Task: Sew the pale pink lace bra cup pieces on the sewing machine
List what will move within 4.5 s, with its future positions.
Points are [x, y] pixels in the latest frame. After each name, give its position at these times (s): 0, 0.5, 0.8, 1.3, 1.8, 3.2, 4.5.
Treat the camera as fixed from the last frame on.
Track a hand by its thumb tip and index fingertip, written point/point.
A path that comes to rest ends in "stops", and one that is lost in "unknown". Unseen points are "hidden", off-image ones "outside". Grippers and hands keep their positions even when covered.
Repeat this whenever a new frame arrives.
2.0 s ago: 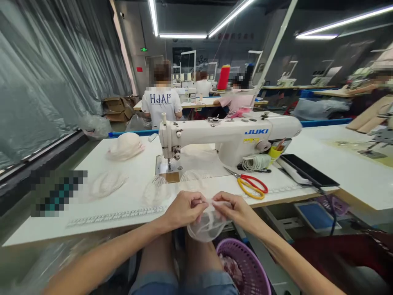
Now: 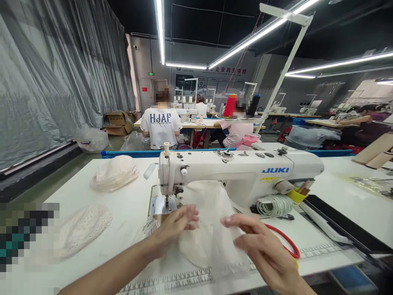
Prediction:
sheer mesh cup lining: [220, 221] outside outside outside [137, 254] [143, 251] [139, 258]
pale pink lace cup piece: [148, 230] [148, 230] [148, 230] [148, 230] [148, 230] [150, 242] [146, 246]
left hand: [194, 206]/[200, 209] [197, 288]/[202, 292] outside outside [134, 224]/[131, 231] [134, 255]/[131, 263] [135, 256]/[133, 260]
right hand: [243, 242]/[234, 246] [203, 292]/[187, 266] outside outside [150, 244]/[158, 257] [157, 216]/[152, 220] [200, 273]/[194, 252]

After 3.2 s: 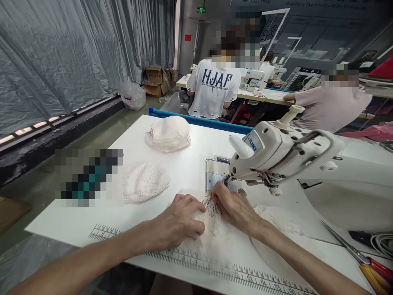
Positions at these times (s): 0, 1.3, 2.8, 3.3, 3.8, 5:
sheer mesh cup lining: [208, 229] [207, 237] [210, 228] [216, 226] [225, 223] [230, 214]
pale pink lace cup piece: [211, 221] [209, 225] [212, 221] [215, 219] [224, 214] [228, 206]
left hand: [198, 230]/[194, 235] [201, 233]/[200, 236] [211, 196]/[211, 193] [211, 199]/[210, 191] [221, 198]/[222, 186] [222, 186]/[226, 191]
right hand: [220, 198]/[216, 201] outside/[280, 264] [238, 219]/[226, 199] [241, 213]/[230, 206] [242, 205]/[233, 204] [248, 198]/[235, 192]

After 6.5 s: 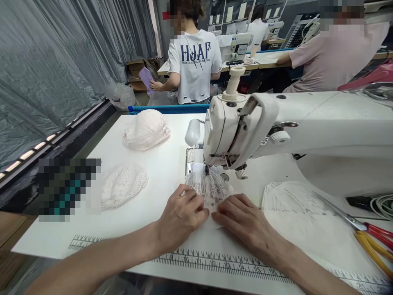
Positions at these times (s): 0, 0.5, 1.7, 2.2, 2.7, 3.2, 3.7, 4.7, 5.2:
sheer mesh cup lining: [210, 197] [208, 195] [213, 182] [206, 175] [208, 172] [206, 170] [190, 228] outside outside
pale pink lace cup piece: [210, 190] [208, 189] [215, 178] [206, 172] [208, 169] [206, 168] [192, 221] outside outside
left hand: [204, 206]/[207, 211] [203, 207]/[204, 215] [204, 197]/[209, 198] [204, 182]/[208, 180] [203, 183]/[202, 191] [202, 175]/[202, 176] [195, 198]/[195, 193] outside outside
right hand: [224, 215]/[214, 218] [223, 220]/[212, 221] [215, 208]/[214, 191] [216, 189]/[212, 176] [218, 195]/[215, 184] [220, 187]/[214, 182] [206, 207]/[210, 192] outside outside

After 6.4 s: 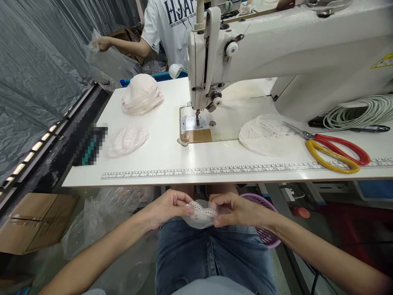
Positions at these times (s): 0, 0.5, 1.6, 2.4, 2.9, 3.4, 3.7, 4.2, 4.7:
sheer mesh cup lining: [200, 218] [203, 219] [196, 204] [196, 137] [187, 132] [177, 123] [178, 120] [176, 123] [184, 168]
pale pink lace cup piece: [202, 211] [202, 211] [199, 197] [197, 134] [190, 131] [188, 115] [188, 113] [185, 116] [185, 165]
left hand: [198, 213]/[197, 209] [201, 224]/[203, 212] [204, 189]/[202, 187] [193, 126]/[197, 132] [191, 114]/[190, 119] unknown
right hand: [214, 224]/[215, 222] [211, 220]/[219, 219] [214, 187]/[209, 190] [204, 128]/[199, 137] [209, 125]/[201, 126] [204, 127]/[200, 130] [203, 127]/[200, 129] [204, 126]/[200, 130] [193, 150]/[192, 141]

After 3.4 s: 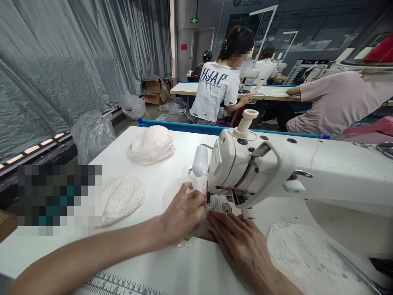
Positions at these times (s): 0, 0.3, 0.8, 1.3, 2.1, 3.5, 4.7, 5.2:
sheer mesh cup lining: [181, 197] [183, 194] [180, 198] [174, 294] outside outside [184, 233] [195, 224]
pale pink lace cup piece: [196, 190] [197, 189] [194, 192] [176, 288] outside outside [193, 232] [200, 221]
right hand: [217, 222]/[209, 218] [215, 225]/[209, 219] [216, 223]/[209, 220] [195, 258]/[196, 240] outside unknown

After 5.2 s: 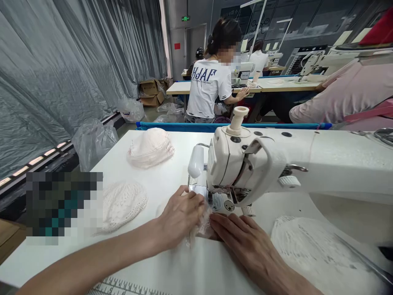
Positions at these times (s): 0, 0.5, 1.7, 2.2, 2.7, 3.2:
sheer mesh cup lining: [198, 225] [192, 202] [183, 192] [165, 237] outside outside
pale pink lace cup piece: [203, 221] [200, 206] [195, 186] [167, 242] outside outside
left hand: [202, 214]/[206, 212] [200, 203]/[205, 206] [205, 202]/[206, 203] [153, 254]/[159, 237] outside outside
right hand: [226, 231]/[210, 224] [220, 230]/[212, 216] [218, 233]/[210, 217] outside/[183, 266] outside unknown

